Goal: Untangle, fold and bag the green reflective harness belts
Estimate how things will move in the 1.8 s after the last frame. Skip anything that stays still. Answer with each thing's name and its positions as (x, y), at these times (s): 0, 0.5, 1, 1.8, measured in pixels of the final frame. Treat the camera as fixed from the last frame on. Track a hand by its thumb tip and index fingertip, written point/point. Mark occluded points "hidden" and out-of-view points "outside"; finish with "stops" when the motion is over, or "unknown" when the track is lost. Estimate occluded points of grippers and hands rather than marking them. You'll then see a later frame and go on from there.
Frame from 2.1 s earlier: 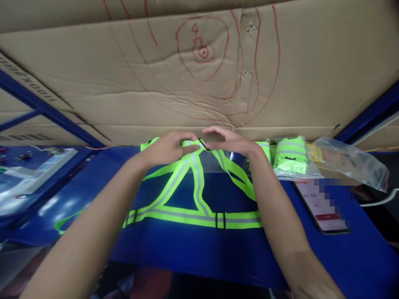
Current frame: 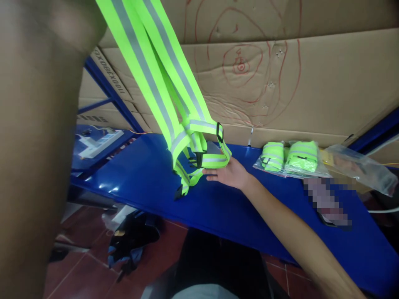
green reflective harness belt: (181, 116) (147, 110) (165, 119) (227, 163)
right hand: (215, 152)/(207, 159) (173, 148)/(178, 148) (236, 154)/(242, 147) (322, 197)/(319, 199)

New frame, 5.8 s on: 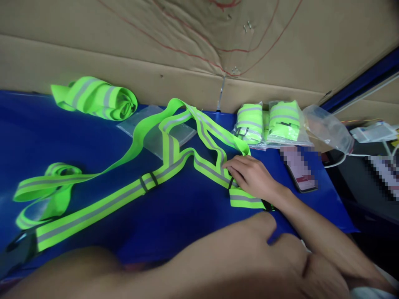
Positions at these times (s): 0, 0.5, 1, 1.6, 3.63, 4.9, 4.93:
green reflective harness belt: (175, 162) (181, 162) (185, 156) (185, 156) (195, 158) (187, 169) (187, 169)
right hand: (232, 169)/(224, 170) (228, 170)/(220, 171) (252, 157)/(237, 156) (309, 152)/(300, 159) (213, 214)/(184, 218) (266, 210)/(275, 185) (266, 210)/(278, 184)

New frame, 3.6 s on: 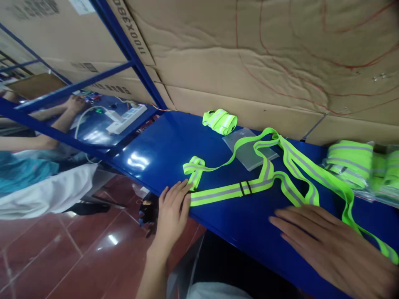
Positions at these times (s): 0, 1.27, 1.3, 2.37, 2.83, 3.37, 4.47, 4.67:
green reflective harness belt: (268, 176) (255, 183) (255, 183) (253, 173) (246, 178) (255, 185) stops
left hand: (187, 198)/(193, 186) (225, 208)/(229, 193) (238, 211)/(246, 198) (295, 213)/(305, 202) (293, 231)/(321, 236) (292, 238)/(309, 230) (222, 201)/(228, 193) (221, 204)/(226, 193)
right hand: (297, 234)/(270, 222) (363, 274)/(387, 249) (363, 275)/(394, 252) outside/(377, 289) outside (324, 280)/(324, 246) (304, 248)/(310, 225) (285, 243)/(291, 213)

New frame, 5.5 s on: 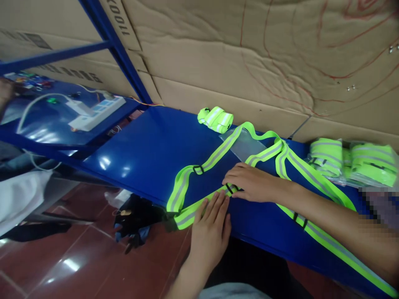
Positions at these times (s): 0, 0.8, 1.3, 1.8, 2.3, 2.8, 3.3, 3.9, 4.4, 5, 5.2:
green reflective harness belt: (265, 179) (271, 186) (270, 183) (273, 186) (267, 175) (261, 187) (257, 193) (253, 191) (254, 188) stops
left hand: (226, 214)/(231, 198) (227, 217)/(235, 200) (180, 225)/(192, 208) (158, 218)/(180, 201) (174, 225)/(190, 197) (183, 212)/(183, 205) (176, 225)/(175, 209) (170, 238)/(173, 218) (166, 230)/(169, 211) (173, 195)/(174, 179) (172, 191)/(170, 171)
right hand: (231, 196)/(224, 187) (250, 193)/(242, 183) (251, 191)/(239, 180) (256, 199)/(245, 188) (208, 184)/(199, 166) (211, 170)/(204, 161) (207, 196)/(192, 171) (205, 184)/(195, 174) (217, 166)/(208, 159) (226, 165)/(211, 144) (283, 181)/(268, 160)

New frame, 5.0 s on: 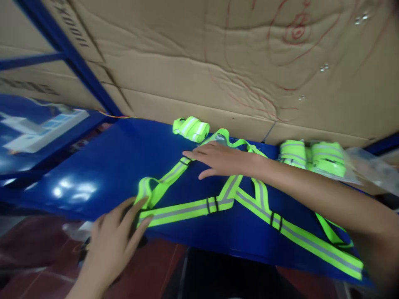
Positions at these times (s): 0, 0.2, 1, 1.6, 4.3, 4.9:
green reflective harness belt: (234, 193) (232, 194) (231, 192) (231, 191) (252, 219) (276, 210)
left hand: (145, 217)/(146, 198) (143, 213)/(139, 190) (154, 207)/(156, 189) (147, 210)/(153, 205) unknown
right hand: (202, 176)/(186, 156) (254, 186)/(239, 167) (197, 161)/(189, 155) (183, 171)/(178, 160) outside/(341, 274) (332, 233)/(335, 211)

